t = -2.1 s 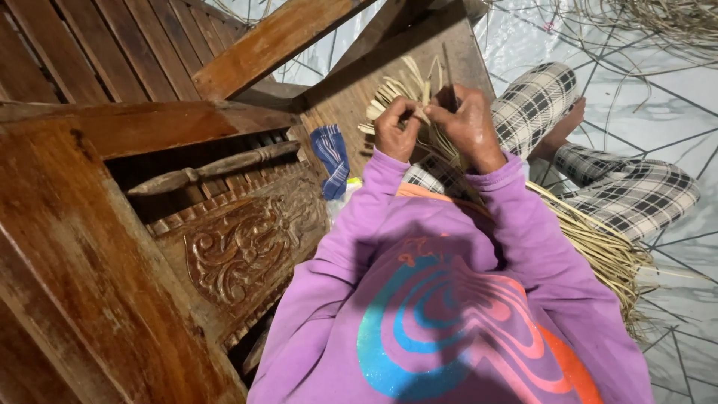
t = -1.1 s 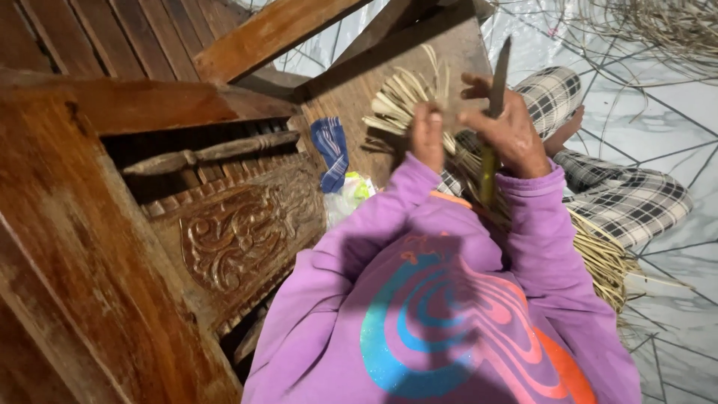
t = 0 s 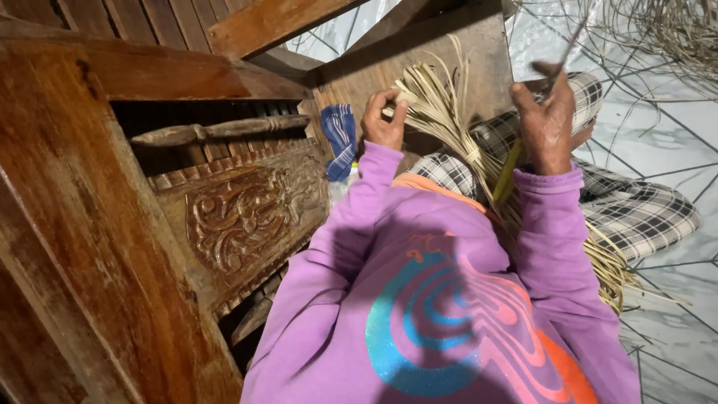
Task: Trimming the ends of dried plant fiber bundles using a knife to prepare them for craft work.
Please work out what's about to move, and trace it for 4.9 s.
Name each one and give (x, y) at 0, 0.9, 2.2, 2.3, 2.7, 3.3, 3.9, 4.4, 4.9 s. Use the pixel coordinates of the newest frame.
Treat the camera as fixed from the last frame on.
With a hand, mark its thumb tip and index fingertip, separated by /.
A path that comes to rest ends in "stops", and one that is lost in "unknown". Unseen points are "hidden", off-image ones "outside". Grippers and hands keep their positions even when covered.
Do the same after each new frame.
knife with yellow-green handle: (547, 92) (491, 93) (498, 103) (498, 101) (497, 121) (528, 111) (499, 121) (549, 105) (516, 105)
left hand: (406, 104)/(400, 94) (458, 118)/(454, 108) (471, 107)/(474, 123) (469, 105)/(472, 121) (478, 105)/(472, 119) (480, 93)/(484, 120) (491, 93)/(489, 114) (480, 84)/(485, 87) (481, 101)/(479, 101)
right hand: (516, 86)/(535, 64) (463, 106)/(469, 100) (484, 123)/(495, 125) (482, 125)/(493, 128) (483, 134)/(497, 140) (485, 134)/(517, 117) (486, 135)/(498, 139) (546, 92)/(518, 99) (492, 102)/(492, 107)

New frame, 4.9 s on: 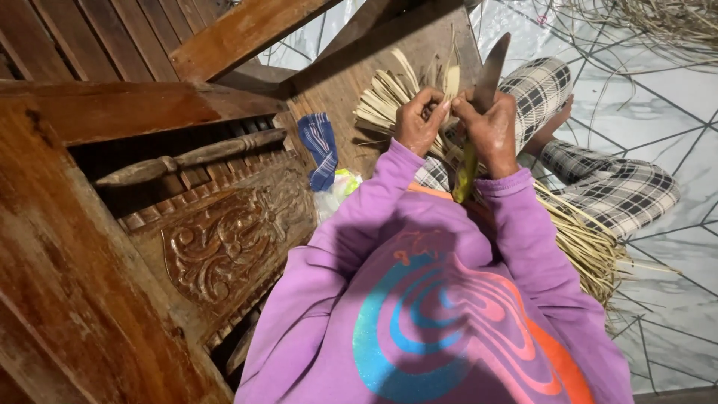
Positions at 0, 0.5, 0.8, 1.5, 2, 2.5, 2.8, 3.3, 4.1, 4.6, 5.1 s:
knife with yellow-green handle: (481, 103) (471, 101) (472, 103) (480, 107) (469, 106) (470, 105) (469, 102) (466, 103) (481, 112) (386, 144) (418, 112)
tied bundle of dried plant fibers: (447, 148) (441, 144) (442, 142) (447, 140) (442, 140) (441, 137) (443, 137) (443, 137) (449, 148) (444, 136) (429, 132)
left hand: (449, 101)/(447, 101) (441, 104)/(434, 90) (437, 103)/(435, 96) (427, 95)/(421, 89) (438, 102)/(438, 102) (423, 93)/(420, 90) (427, 104)/(425, 101) (435, 109)/(432, 105) (352, 95)/(356, 88) (343, 102)/(352, 95) (378, 111)/(370, 109)
right hand: (458, 102)/(458, 108) (447, 108)/(448, 119) (445, 109)/(449, 118) (446, 111)/(449, 103) (442, 108)/(446, 115) (435, 114)/(441, 104) (430, 112)/(438, 109) (440, 107)/(445, 112) (445, 116)/(452, 103) (377, 162)/(380, 158) (408, 128)/(410, 119)

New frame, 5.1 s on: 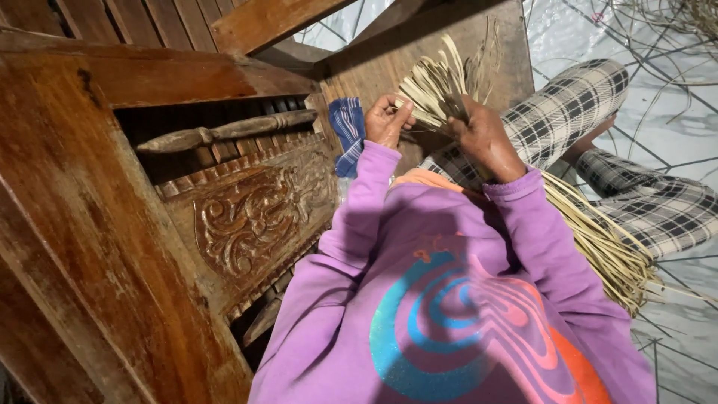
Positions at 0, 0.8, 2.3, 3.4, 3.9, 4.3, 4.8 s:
knife with yellow-green handle: (454, 108) (498, 118) (507, 102) (582, 139) (501, 108) (518, 197) (557, 118)
tied bundle of dried plant fibers: (462, 129) (482, 149) (483, 156) (490, 158) (480, 155) stops
left hand: (411, 103)/(402, 100) (474, 132)/(479, 121) (482, 86)/(488, 114) (483, 86)/(489, 118) (475, 93)/(482, 115) (475, 83)/(481, 107) (489, 86)/(491, 118)
right hand: (442, 123)/(445, 114) (476, 132)/(487, 117) (503, 117)/(506, 130) (521, 145)/(558, 141) (486, 124)/(496, 129) (484, 186)/(506, 201) (514, 120)/(543, 110)

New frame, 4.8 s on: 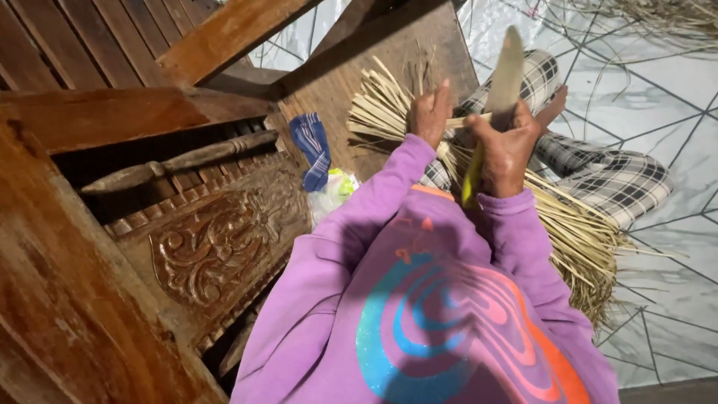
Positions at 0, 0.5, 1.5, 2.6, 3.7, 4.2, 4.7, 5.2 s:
knife with yellow-green handle: (500, 110) (515, 107) (453, 98) (445, 96) (481, 104) (428, 87) (423, 84) (420, 87)
tied bundle of dried plant fibers: (447, 153) (449, 155) (446, 155) (447, 157) (441, 145) (426, 138) stops
left hand: (441, 86)/(448, 116) (456, 121)/(452, 118) (437, 99)/(442, 111) (441, 110)/(436, 117) (409, 89)/(412, 87) (406, 99)/(402, 103) (404, 98)/(403, 100) (405, 102)/(406, 105)
right hand: (462, 116)/(488, 104) (490, 105)/(510, 103) (437, 118)/(447, 115) (434, 114)/(450, 128) (452, 111)/(448, 121) (413, 111)/(413, 107) (407, 115)/(410, 113) (410, 110)/(410, 106)

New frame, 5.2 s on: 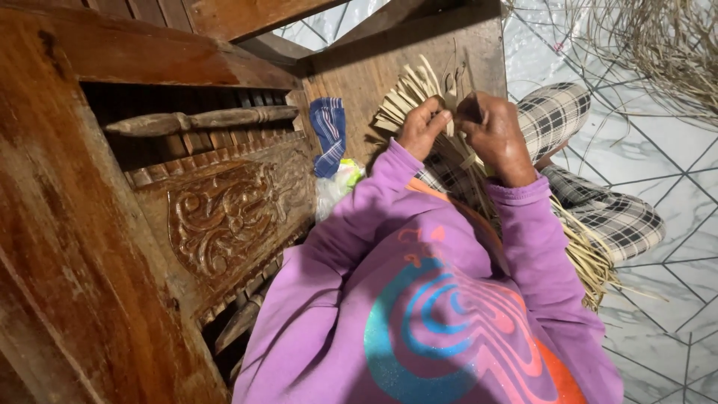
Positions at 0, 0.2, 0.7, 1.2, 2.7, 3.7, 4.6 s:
knife with yellow-green handle: (473, 101) (466, 104) (496, 70) (469, 108) (456, 135) (445, 111) (496, 100)
tied bundle of dried plant fibers: (464, 157) (458, 153) (466, 153) (464, 155) (455, 144) (442, 144) (478, 156)
left hand: (449, 112)/(447, 116) (446, 108)/(443, 110) (439, 126)/(437, 122) (440, 111)/(439, 118) (390, 94)/(391, 85) (399, 105)/(392, 101) (471, 97)/(480, 112)
right hand: (457, 121)/(458, 118) (459, 119)/(454, 115) (482, 93)/(479, 78) (442, 125)/(447, 125) (444, 146)/(436, 136) (431, 131)/(439, 111) (480, 117)/(488, 126)

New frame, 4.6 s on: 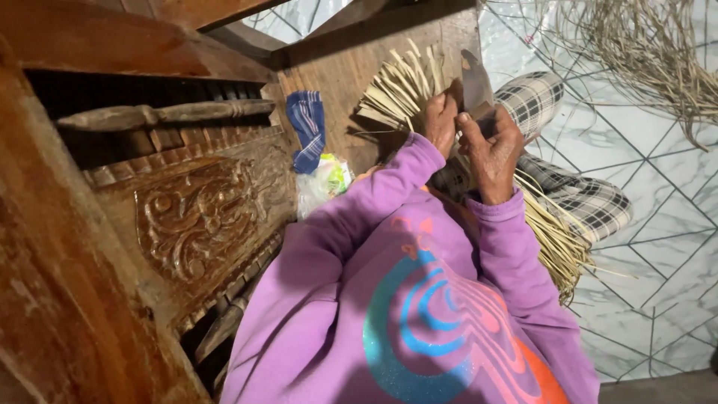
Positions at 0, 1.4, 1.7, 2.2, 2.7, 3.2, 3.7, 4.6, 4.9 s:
knife with yellow-green handle: (478, 99) (481, 108) (477, 120) (562, 134) (486, 109) (489, 101) (458, 103) (466, 90) (468, 93)
tied bundle of dried plant fibers: (458, 155) (460, 161) (459, 161) (461, 160) (455, 156) (456, 160) (455, 149) (439, 159) (448, 162)
left hand: (450, 95)/(458, 110) (459, 98)/(461, 119) (460, 104)/(458, 119) (457, 94)/(458, 120) (487, 112)/(489, 118) (467, 125)/(473, 121) (446, 104)/(452, 101) (436, 104)/(442, 121) (449, 113)/(455, 126)
right hand: (462, 115)/(470, 124) (472, 121)/(482, 137) (471, 135)/(479, 143) (531, 134)/(538, 139) (466, 135)/(495, 126) (472, 118)/(489, 123) (449, 119)/(473, 135) (445, 120)/(473, 109) (461, 118)/(480, 118)

